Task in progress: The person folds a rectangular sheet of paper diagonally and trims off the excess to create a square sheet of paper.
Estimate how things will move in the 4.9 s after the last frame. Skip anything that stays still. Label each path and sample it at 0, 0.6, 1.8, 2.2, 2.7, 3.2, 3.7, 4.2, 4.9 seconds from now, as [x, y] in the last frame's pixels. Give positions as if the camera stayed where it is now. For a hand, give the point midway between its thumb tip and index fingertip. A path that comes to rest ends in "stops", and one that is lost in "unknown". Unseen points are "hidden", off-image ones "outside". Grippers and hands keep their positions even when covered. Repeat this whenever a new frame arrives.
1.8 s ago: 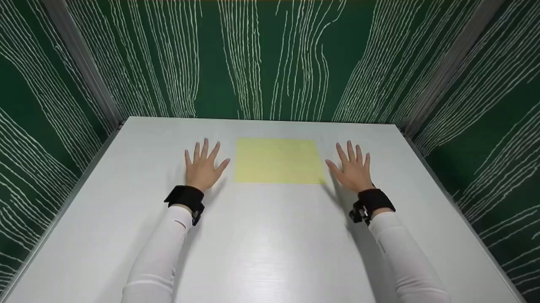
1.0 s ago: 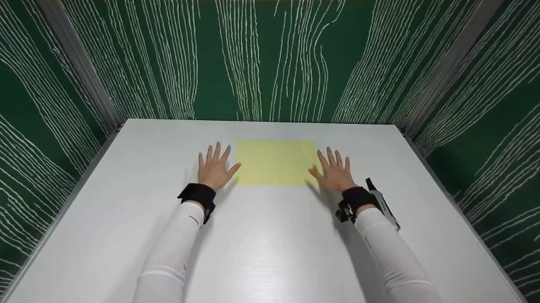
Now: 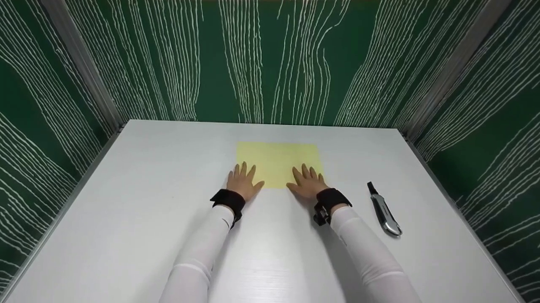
yellow sheet of paper: [278, 165] [279, 172] [279, 200] [277, 205] stops
left hand: [269, 172] [268, 180] [266, 198] [280, 207] [282, 209] [283, 213] unknown

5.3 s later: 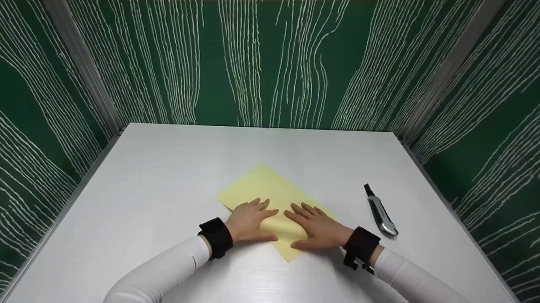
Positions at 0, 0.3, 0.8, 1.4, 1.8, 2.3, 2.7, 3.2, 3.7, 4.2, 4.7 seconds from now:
yellow sheet of paper: [278, 207] [278, 206] [278, 207] [277, 205] [274, 202] [273, 199] [271, 199] stops
left hand: [289, 222] [289, 220] [288, 222] [289, 226] [283, 227] [270, 215] [267, 204] [274, 196] [275, 200] stops
right hand: [299, 226] [306, 230] [312, 225] [315, 227] [322, 223] [326, 213] [326, 213] [322, 209] [319, 209] [313, 204] [289, 214]

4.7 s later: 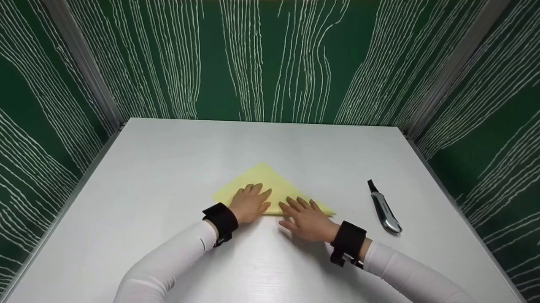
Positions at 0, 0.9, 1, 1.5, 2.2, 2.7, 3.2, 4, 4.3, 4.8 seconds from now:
left hand: [281, 195] [281, 194] [281, 194] [281, 194] [281, 195] [282, 195] [281, 195] [286, 217] [286, 222] [286, 221]

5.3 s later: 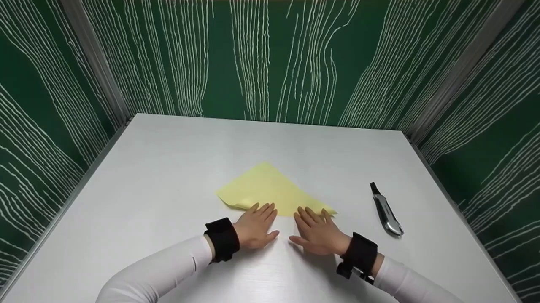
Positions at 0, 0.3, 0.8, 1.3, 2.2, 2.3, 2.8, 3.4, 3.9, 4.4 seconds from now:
right hand: [304, 224] [308, 225] [317, 226] [331, 227] [338, 228] [339, 228] [342, 228] [338, 218] [301, 218] [300, 218]

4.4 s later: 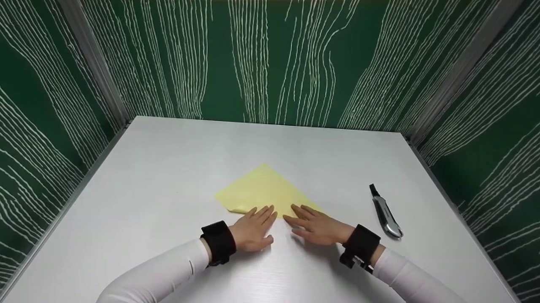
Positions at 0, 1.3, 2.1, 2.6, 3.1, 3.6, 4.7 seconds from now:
yellow sheet of paper: [268, 194] [268, 194] [269, 189] [272, 182] [273, 182] [273, 182] [278, 181]
left hand: [286, 224] [270, 224] [259, 211] [259, 197] [253, 192] [248, 191] [269, 195]

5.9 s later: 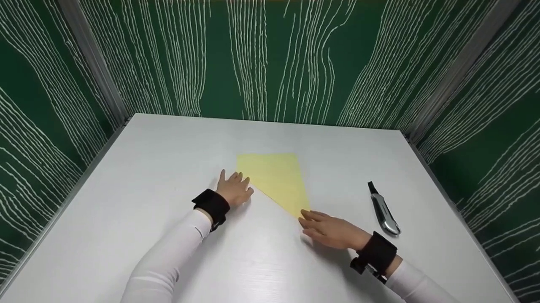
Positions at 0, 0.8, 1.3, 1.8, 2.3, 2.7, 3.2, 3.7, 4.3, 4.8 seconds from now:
yellow sheet of paper: [278, 178] [278, 178] [278, 178] [277, 179] [276, 179] [274, 183] [271, 186] [270, 188] [269, 184] [268, 182]
right hand: [313, 222] [325, 233] [320, 212] [302, 187] [299, 187] [294, 192] unknown

